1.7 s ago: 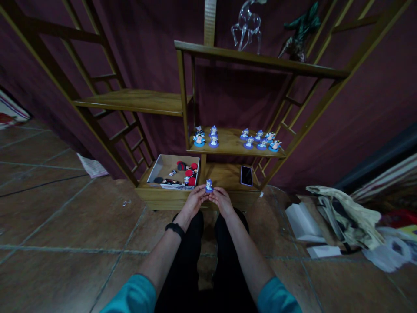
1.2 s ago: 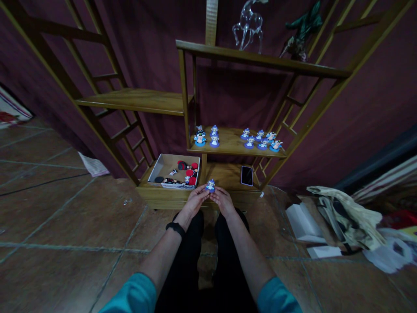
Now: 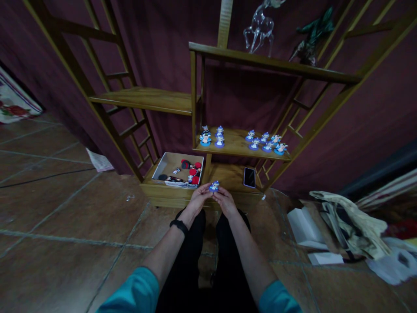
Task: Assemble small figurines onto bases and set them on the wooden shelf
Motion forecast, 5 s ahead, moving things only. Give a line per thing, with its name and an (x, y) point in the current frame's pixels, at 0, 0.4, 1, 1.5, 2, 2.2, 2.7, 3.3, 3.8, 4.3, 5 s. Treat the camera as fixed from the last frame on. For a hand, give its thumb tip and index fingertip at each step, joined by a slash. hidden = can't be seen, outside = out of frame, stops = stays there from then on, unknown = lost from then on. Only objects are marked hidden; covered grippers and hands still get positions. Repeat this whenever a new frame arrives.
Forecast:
small white and purple figurine: (215, 185) (215, 186) (217, 188) (218, 191) (220, 193) (221, 194) (221, 194) (216, 189) stops
round purple base: (214, 190) (214, 190) (214, 191) (215, 193) (218, 194) (219, 195) (220, 197) (215, 194) stops
left hand: (213, 194)/(212, 184) (214, 194)/(213, 185) (214, 195)/(216, 185) (212, 198)/(217, 188) (210, 200)/(218, 189) (211, 200)/(218, 190) (212, 201)/(219, 191) (217, 199)/(214, 191) (219, 199)/(218, 192) (218, 199)/(219, 193) (216, 197)/(213, 192)
right hand: (214, 193)/(215, 188) (215, 194)/(216, 188) (214, 196)/(217, 189) (214, 198)/(215, 191) (216, 201)/(216, 191) (217, 202)/(216, 192) (218, 203)/(217, 193) (219, 200)/(218, 193) (221, 199)/(220, 192) (219, 199)/(218, 193) (217, 198)/(215, 191)

